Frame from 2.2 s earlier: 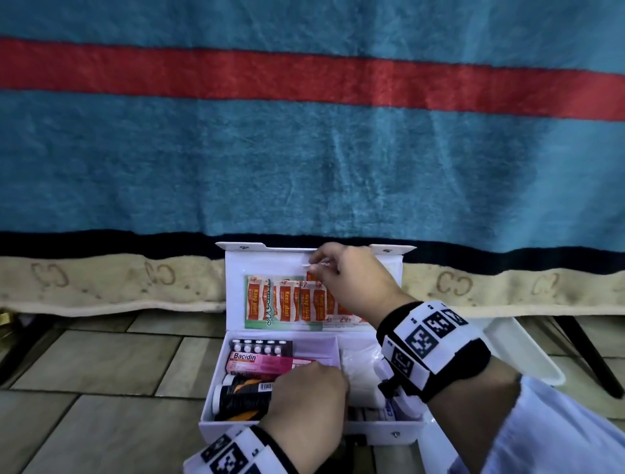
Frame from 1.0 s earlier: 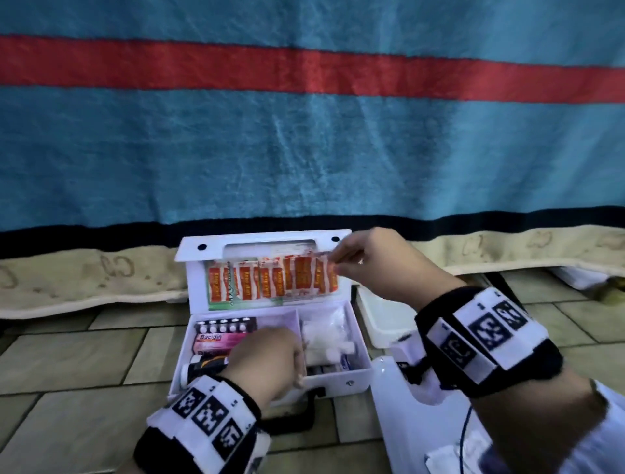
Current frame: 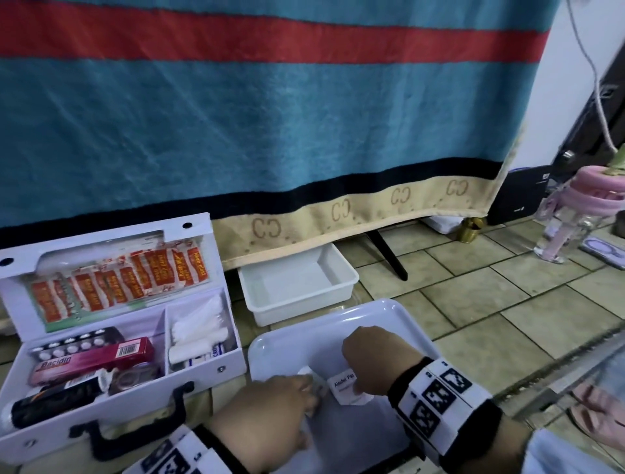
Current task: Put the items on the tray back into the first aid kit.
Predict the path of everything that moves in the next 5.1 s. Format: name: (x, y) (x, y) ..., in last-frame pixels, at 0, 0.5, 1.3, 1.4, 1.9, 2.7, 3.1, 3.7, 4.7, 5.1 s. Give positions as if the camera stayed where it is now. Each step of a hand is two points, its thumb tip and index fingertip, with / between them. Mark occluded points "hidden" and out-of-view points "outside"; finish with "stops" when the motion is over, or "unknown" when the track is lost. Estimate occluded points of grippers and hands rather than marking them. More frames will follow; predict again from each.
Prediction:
white first aid kit case: (122, 342) (122, 342) (133, 331) (133, 330) (137, 323) (137, 320) (138, 321) (117, 327) (122, 328) (130, 327)
white alcohol pad packet: (349, 388) (346, 384) (176, 300) (151, 279) (112, 261) (129, 274) (124, 280) stops
white alcohol pad packet: (313, 383) (298, 363) hidden hidden hidden hidden hidden (287, 364) (297, 353) (228, 280)
left hand: (307, 433)/(322, 404) (301, 403)/(312, 364) (115, 286)/(95, 237) (109, 284)/(97, 242) (78, 295)/(100, 266) (85, 290)/(99, 265) (89, 290)/(98, 253) (170, 350)/(196, 343) (169, 363)/(184, 370) (135, 295)/(131, 258)
right hand: (357, 379)/(357, 362) (347, 355)/(346, 350) (190, 295)/(186, 294) (163, 275)/(164, 275) (120, 253)/(118, 254) (128, 252)/(124, 256) (125, 249)/(116, 254) (310, 358)/(305, 340) (302, 346)/(311, 347) (228, 270)/(224, 271)

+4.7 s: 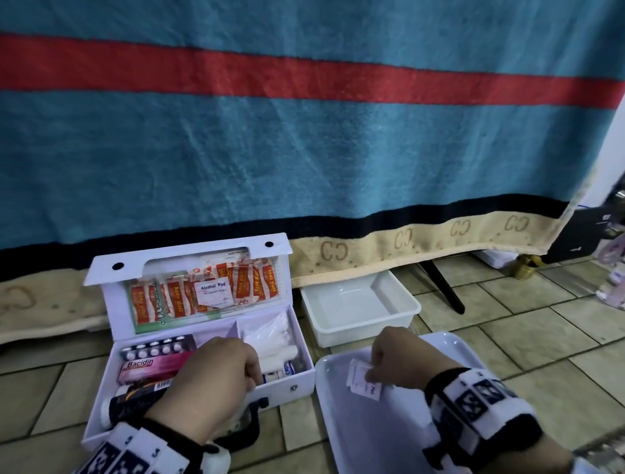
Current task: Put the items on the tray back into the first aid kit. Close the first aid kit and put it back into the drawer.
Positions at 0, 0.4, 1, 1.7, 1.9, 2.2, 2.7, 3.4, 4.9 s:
white first aid kit case: (203, 337) (213, 337) (217, 334) (217, 334) (219, 335) (213, 334) (209, 341) (211, 382) (215, 367)
white alcohol pad packet: (364, 379) (307, 300) (226, 265) (244, 290) (237, 291) (242, 287) (242, 287) hidden hidden
left hand: (250, 377)/(264, 385) (225, 307)/(220, 271) (190, 300)/(211, 257) (196, 309)/(212, 264) (199, 310)/(210, 264) (180, 293)/(178, 243) (125, 262)/(134, 251) (100, 378)/(114, 391) (136, 434)/(138, 391)
right hand: (370, 373)/(380, 375) (309, 291)/(307, 292) (238, 256)/(223, 256) (248, 261)/(237, 269) (249, 261)/(241, 273) (256, 249)/(232, 233) (280, 243)/(276, 239) (289, 340)/(305, 353) (299, 380)/(282, 362)

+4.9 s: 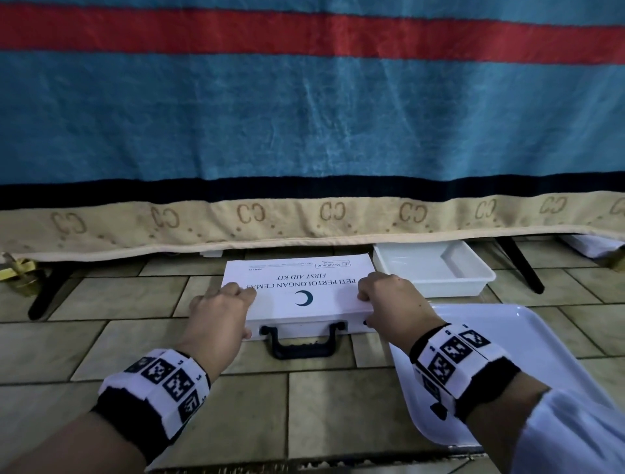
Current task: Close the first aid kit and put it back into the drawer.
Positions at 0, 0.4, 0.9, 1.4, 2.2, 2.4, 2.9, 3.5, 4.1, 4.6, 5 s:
white plastic container: (433, 268) (433, 268) (433, 268) (449, 255) (442, 277) (450, 283) (451, 279) (441, 277) (442, 280) (452, 272) (452, 276)
clear plastic lid: hidden hidden (454, 295) (478, 275) (491, 272) (471, 275) (451, 275) (447, 271) (445, 274) (453, 267) (451, 270)
left hand: (246, 328)/(248, 298) (268, 327)/(257, 291) (422, 297)/(418, 288) (408, 267)/(430, 264) (407, 274)/(393, 266) (405, 277)/(404, 273) (413, 267)/(399, 261) (399, 282)/(404, 268) (400, 274)/(385, 249) (411, 268)/(401, 254) (354, 333)/(352, 345)
right hand: (374, 314)/(360, 298) (434, 316)/(409, 290) (492, 295)/(480, 300) (512, 277)/(517, 279) (507, 242)/(506, 243) (482, 257)/(487, 251) (474, 251)/(474, 245) (470, 259)/(463, 250) (473, 255)/(472, 251) (483, 261)/(478, 239) (538, 302)/(537, 288)

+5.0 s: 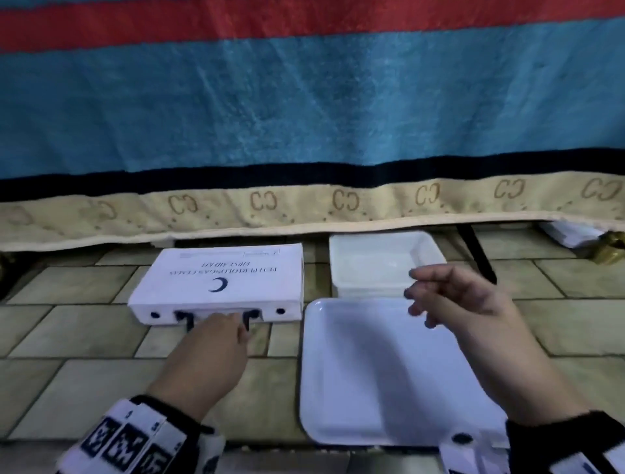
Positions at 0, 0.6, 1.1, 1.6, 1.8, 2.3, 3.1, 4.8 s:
white first aid kit case: (221, 283) (221, 283) (221, 283) (221, 283) (221, 283) (220, 288) outside outside
left hand: (248, 323)/(244, 336) (249, 415)/(242, 359) (246, 416)/(240, 359) (235, 408)/(225, 364) (163, 327)/(152, 332) (135, 303)/(152, 298) outside (325, 283)/(333, 287)
right hand: (413, 294)/(409, 279) outside outside outside outside (258, 309)/(283, 282) outside (459, 296)/(453, 296)

